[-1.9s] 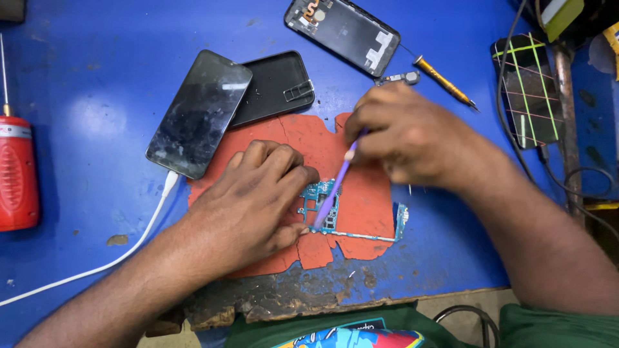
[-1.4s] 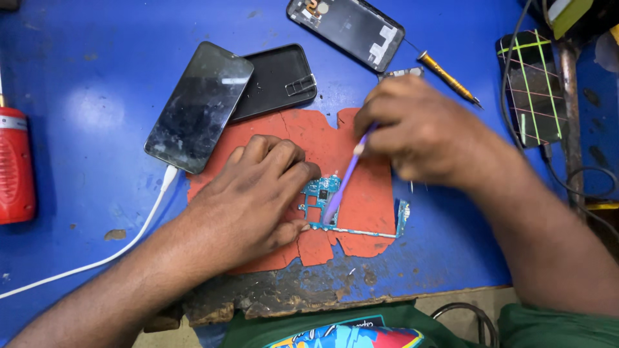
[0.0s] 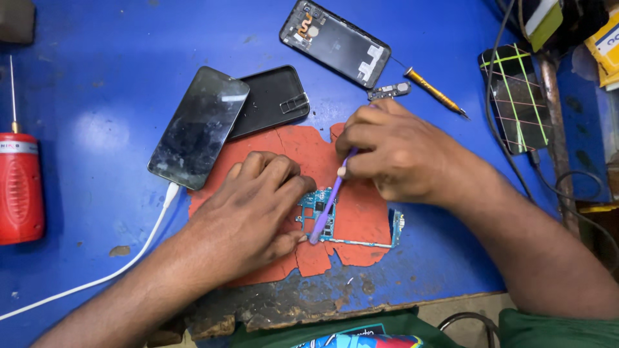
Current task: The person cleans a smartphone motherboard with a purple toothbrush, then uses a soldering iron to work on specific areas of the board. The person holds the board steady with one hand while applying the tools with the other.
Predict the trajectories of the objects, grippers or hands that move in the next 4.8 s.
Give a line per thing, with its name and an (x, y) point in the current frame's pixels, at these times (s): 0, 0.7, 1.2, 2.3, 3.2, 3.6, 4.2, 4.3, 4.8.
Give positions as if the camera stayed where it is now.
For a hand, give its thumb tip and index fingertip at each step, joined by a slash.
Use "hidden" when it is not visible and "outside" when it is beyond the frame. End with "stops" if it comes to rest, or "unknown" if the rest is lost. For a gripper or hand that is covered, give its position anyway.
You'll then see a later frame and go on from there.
purple toothbrush: (339, 184) (339, 171) (348, 156) (340, 175) (345, 172) (337, 190) (342, 190) (345, 186) (347, 168)
right hand: (379, 169)/(358, 168) (376, 158)/(357, 160) (372, 143)/(358, 144) (372, 162)/(360, 161) (382, 164)/(364, 162) (375, 175)/(357, 172) (383, 181)/(359, 176) (389, 181)/(359, 177) (384, 156)/(359, 155)

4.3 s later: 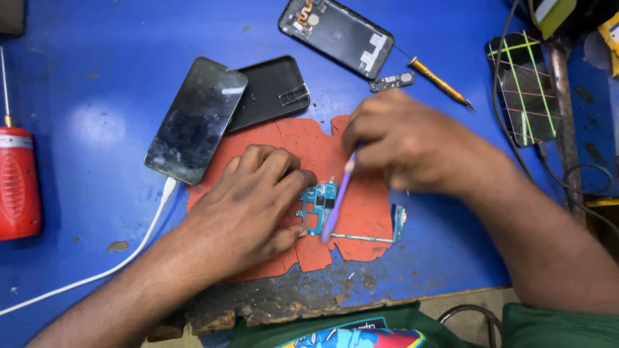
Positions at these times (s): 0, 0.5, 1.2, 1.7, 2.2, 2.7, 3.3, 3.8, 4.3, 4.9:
purple toothbrush: (346, 180) (349, 161) (335, 166) (349, 144) (333, 167) (342, 154) (343, 153) (336, 165) (339, 169) (348, 160)
right hand: (391, 174)/(360, 171) (386, 149)/(360, 148) (370, 151)/(359, 149) (367, 131)/(363, 137) (364, 155)/(357, 151) (367, 144)/(349, 143) (366, 144)/(352, 143) (368, 158)/(352, 155) (372, 159)/(355, 154) (376, 150)/(351, 148)

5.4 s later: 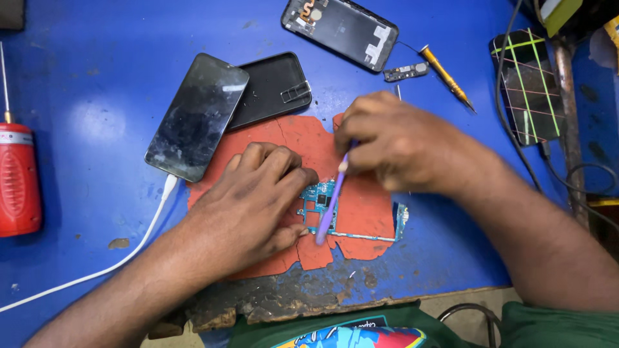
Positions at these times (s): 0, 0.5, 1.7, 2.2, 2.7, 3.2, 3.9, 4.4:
purple toothbrush: (339, 182) (349, 171) (351, 164) (341, 174) (352, 155) (345, 168) (339, 179) (349, 149)
right hand: (383, 166)/(360, 165) (375, 165)/(358, 162) (376, 157)/(354, 156) (383, 160)/(360, 160) (381, 146)/(361, 146) (381, 154)/(363, 152) (369, 165)/(359, 163) (365, 140)/(358, 142)

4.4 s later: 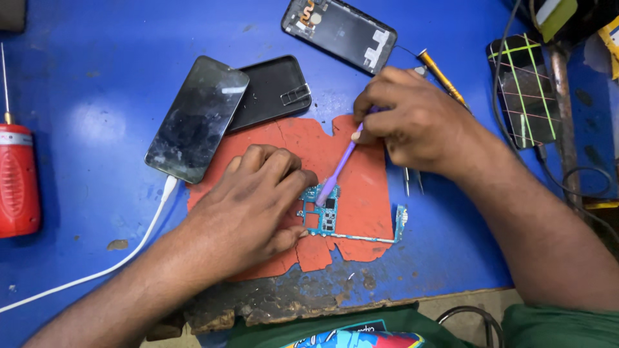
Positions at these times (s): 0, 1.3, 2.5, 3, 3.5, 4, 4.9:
purple toothbrush: (348, 152) (347, 151) (346, 171) (344, 187) (352, 175) (348, 176) (353, 158)
right hand: (364, 143)/(357, 144) (367, 144)/(354, 141) (383, 163)/(355, 161) (380, 172)/(363, 170) (381, 166)/(359, 165) (379, 165)/(367, 162) (372, 147)/(362, 148)

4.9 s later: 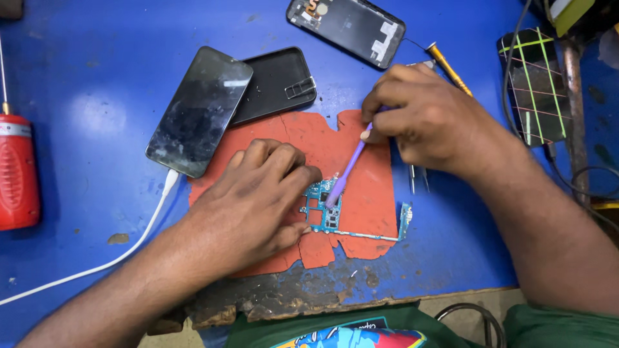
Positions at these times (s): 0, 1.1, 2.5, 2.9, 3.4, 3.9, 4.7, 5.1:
purple toothbrush: (357, 154) (338, 162) (342, 173) (350, 166) (345, 180) (356, 168) (343, 188) (347, 163)
right hand: (377, 142)/(366, 143) (369, 148)/(358, 145) (380, 155)/(361, 157) (383, 160)/(365, 158) (379, 168)/(362, 165) (383, 160)/(358, 160) (382, 172)/(363, 167) (382, 149)/(365, 150)

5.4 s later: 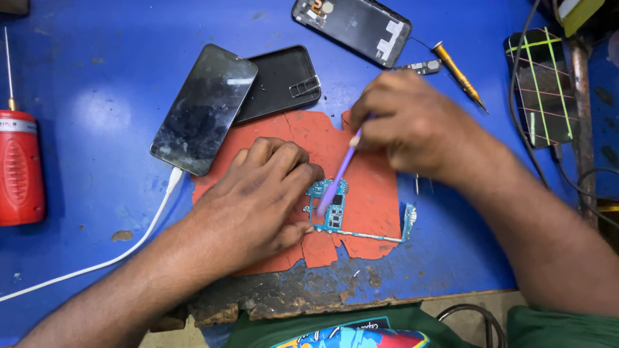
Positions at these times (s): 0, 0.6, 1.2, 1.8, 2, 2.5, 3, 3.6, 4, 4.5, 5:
purple toothbrush: (348, 158) (355, 142) (350, 155) (344, 175) (351, 169) (359, 166) (348, 187) (346, 190) (348, 179) (356, 154) (355, 147)
right hand: (385, 144)/(364, 146) (376, 141)/(361, 138) (384, 145)/(365, 144) (381, 159)/(364, 160) (385, 162)/(368, 158) (385, 158)/(363, 158) (393, 172)/(372, 167) (388, 174)/(364, 169) (384, 166)/(365, 163) (393, 144)/(375, 143) (381, 144)/(363, 142)

